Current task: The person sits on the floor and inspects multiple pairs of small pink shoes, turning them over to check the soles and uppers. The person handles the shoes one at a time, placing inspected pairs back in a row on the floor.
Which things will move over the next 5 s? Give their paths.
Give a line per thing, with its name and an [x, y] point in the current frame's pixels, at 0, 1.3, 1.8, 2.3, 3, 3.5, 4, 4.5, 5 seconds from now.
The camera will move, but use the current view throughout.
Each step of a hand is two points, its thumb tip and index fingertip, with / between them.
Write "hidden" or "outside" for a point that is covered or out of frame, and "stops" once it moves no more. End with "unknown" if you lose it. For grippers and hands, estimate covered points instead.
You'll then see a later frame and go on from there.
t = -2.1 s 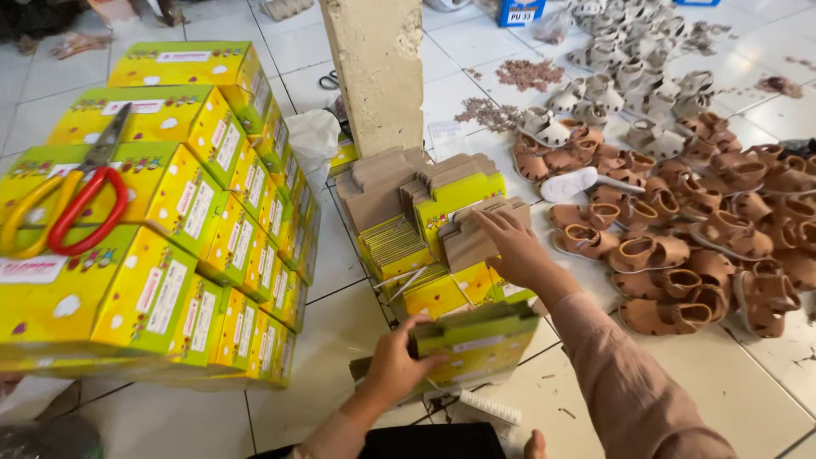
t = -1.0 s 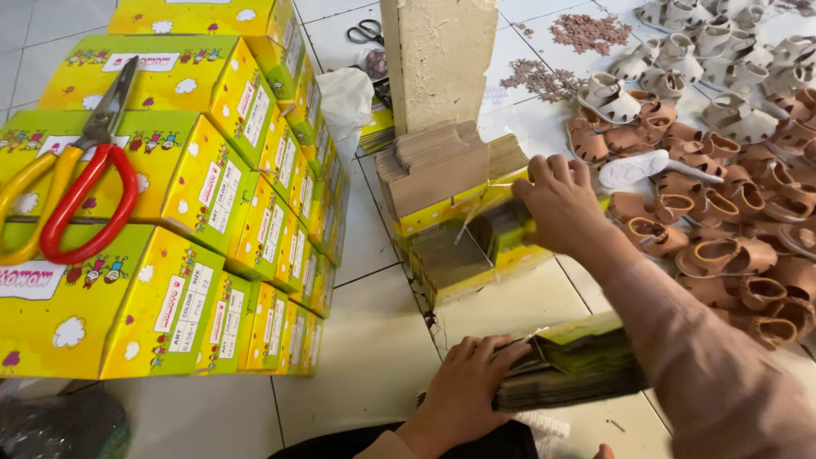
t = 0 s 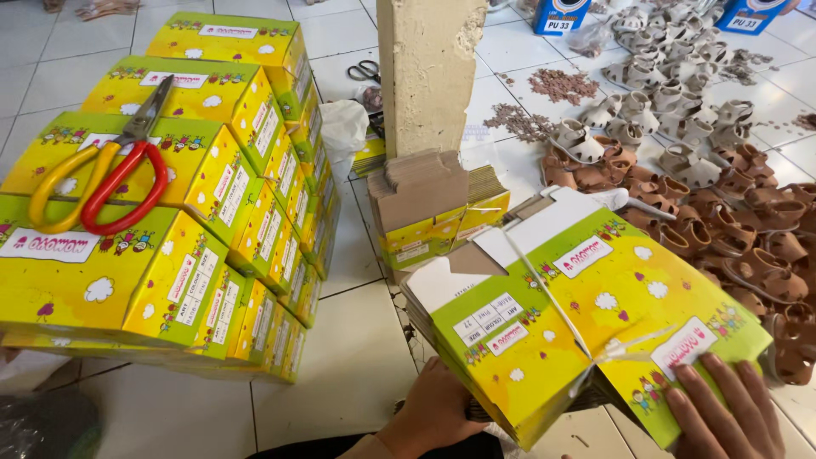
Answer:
bundle of flat yellow-green shoe boxes: [580, 312] outside outside outside outside stops
white plastic tie strap: [567, 319] outside outside outside outside outside outside outside outside
left hand: [493, 419]/[501, 384] [709, 401]/outside outside outside outside outside outside outside outside
right hand: [683, 408]/[678, 385] outside outside outside outside outside outside outside outside

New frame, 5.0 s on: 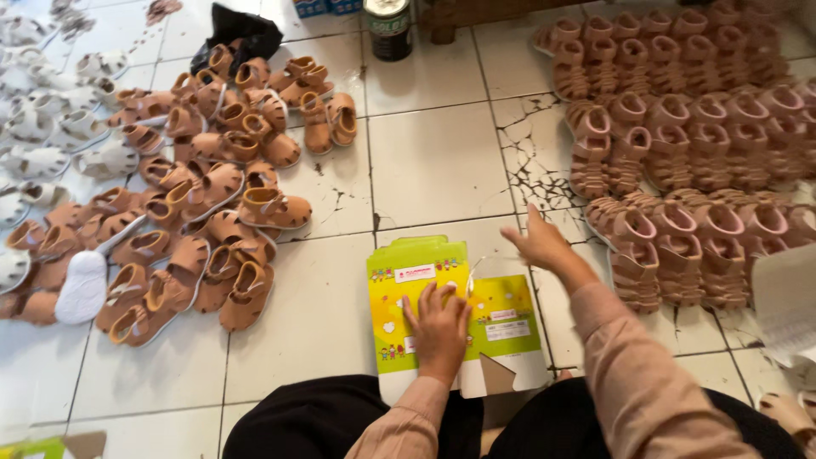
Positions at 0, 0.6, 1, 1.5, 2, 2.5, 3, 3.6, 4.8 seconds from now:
bundle of flat yellow-green shoe boxes: [453, 319] [453, 319] [453, 319] [453, 319] [453, 319] [453, 319] [436, 298] stops
white plastic tie strap: [474, 270] [453, 296] [357, 285] [185, 283] hidden hidden hidden hidden hidden
curled white sticker sheet: [787, 303] [805, 300] [806, 303] [795, 274] [786, 295] [628, 204] [456, 289] [463, 264] [435, 273]
left hand: [470, 307]/[463, 301] [438, 303]/[446, 311] [327, 329]/[340, 327] [167, 375]/[189, 358] unknown
right hand: [498, 226]/[516, 207] [716, 299]/outside [736, 286]/[785, 270] [746, 277]/[763, 273] [782, 254]/[796, 254] [573, 242]/[576, 242] [438, 330]/[432, 287] [452, 320]/[454, 284] [503, 279]/[509, 264]

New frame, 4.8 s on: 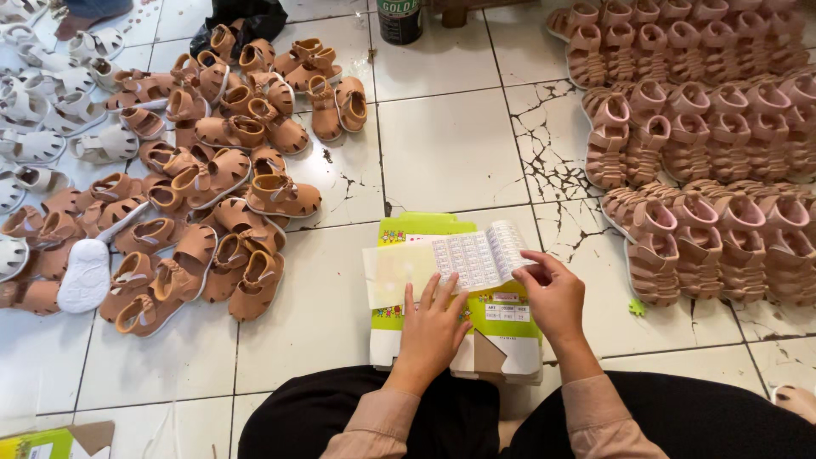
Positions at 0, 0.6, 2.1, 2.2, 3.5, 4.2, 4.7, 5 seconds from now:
left hand: [469, 325]/[464, 293] [471, 290]/[471, 283] [445, 289]/[445, 290] [449, 289]/[451, 286] [452, 295]/[450, 290] [454, 291]/[453, 288] [418, 285]/[419, 287] [436, 311]/[431, 293]
right hand: [516, 271]/[522, 256] [498, 285]/[488, 286] [480, 299]/[469, 291] [483, 299]/[473, 291] [482, 303]/[468, 295] [474, 304]/[463, 295] [473, 298]/[463, 287] [461, 315]/[455, 287]

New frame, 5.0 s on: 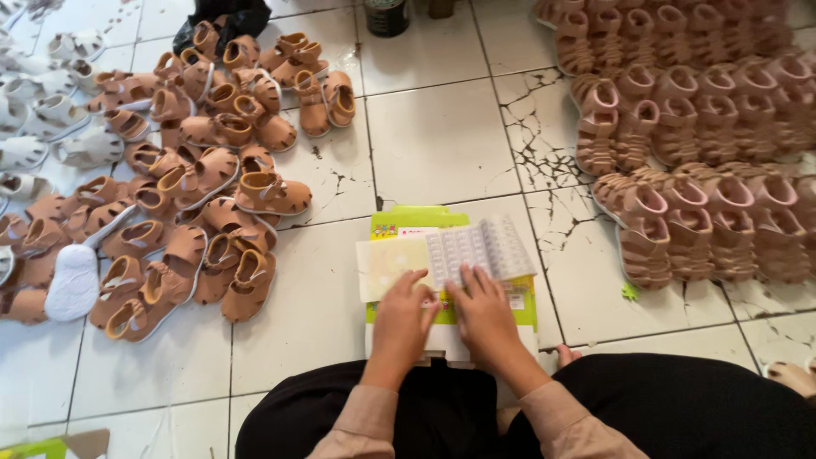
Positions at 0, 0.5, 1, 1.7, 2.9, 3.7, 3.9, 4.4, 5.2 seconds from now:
curled white sticker sheet: [446, 258] [473, 295] [477, 278] [467, 282] stops
small pink strappy sandal: [645, 240] [645, 240] [645, 240] [633, 245] [401, 271] stops
small pink strappy sandal: [690, 235] [690, 235] [690, 235] [691, 231] [472, 384] [483, 388] stops
left hand: [431, 305]/[426, 287] [394, 295]/[346, 285] [402, 301]/[368, 276] [421, 340]/[409, 308] [431, 296]/[357, 258] [426, 292]/[363, 258] [428, 292]/[366, 258] stops
right hand: [457, 308]/[450, 280] [466, 364]/[466, 303] [490, 324]/[487, 266] [620, 233]/[630, 197] [481, 394]/[462, 361] [457, 282]/[470, 260] [458, 283]/[470, 273] [459, 280]/[464, 268] [464, 281]/[468, 275]

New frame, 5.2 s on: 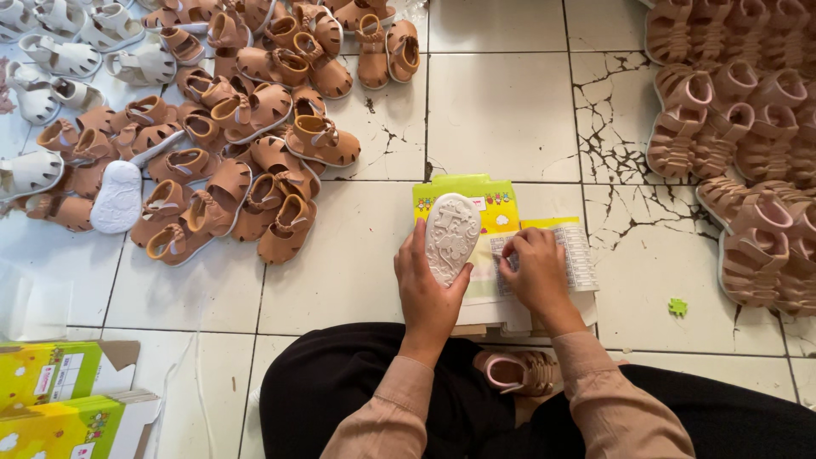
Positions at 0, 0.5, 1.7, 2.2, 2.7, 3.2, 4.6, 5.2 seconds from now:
small pink strappy sandal: [451, 237] [448, 238] [465, 255] [463, 261] [449, 259] [441, 153] [439, 69] [439, 69]
small pink strappy sandal: [515, 371] [515, 371] [515, 371] [515, 371] [515, 371] hidden [497, 355] [456, 233]
left hand: [470, 268]/[421, 221] [463, 264]/[420, 224] [424, 249]/[467, 236] [421, 251]/[468, 241] [412, 250]/[458, 241] [400, 230]/[416, 215] [470, 278]/[475, 301] [475, 268]/[407, 218]
right hand: [503, 263]/[508, 257] [499, 260]/[510, 246] [489, 277]/[480, 253] [496, 277]/[477, 264] [478, 292]/[451, 272] [453, 156]/[457, 157] [519, 367]/[510, 357] [522, 264]/[519, 242]

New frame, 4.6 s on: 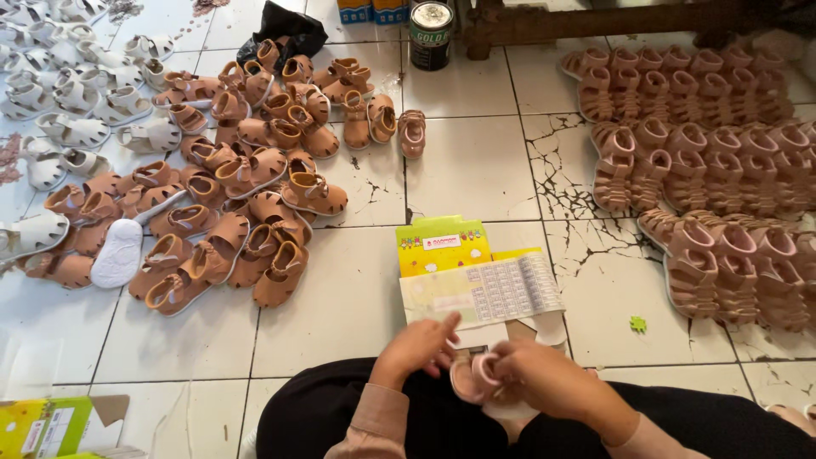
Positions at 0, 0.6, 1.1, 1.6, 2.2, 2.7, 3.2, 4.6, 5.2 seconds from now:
small pink strappy sandal: [479, 375] [435, 264] [417, 262] [423, 269] [428, 277] [450, 285] [449, 284] [424, 182] [414, 174]
left hand: [451, 309]/[458, 333] [454, 297]/[392, 254] [418, 280]/[396, 257] [417, 281]/[411, 263] [405, 278]/[435, 266] [422, 283]/[451, 269] [421, 283]/[448, 269] [387, 272]/[397, 261] [383, 279]/[391, 270]
right hand: [502, 389]/[493, 380] [496, 294]/[492, 274] [485, 310]/[485, 288] [478, 305]/[484, 298] [486, 298]/[487, 282] [478, 306]/[462, 287] [476, 304]/[463, 285] [412, 170]/[422, 161] [477, 171]/[484, 162]

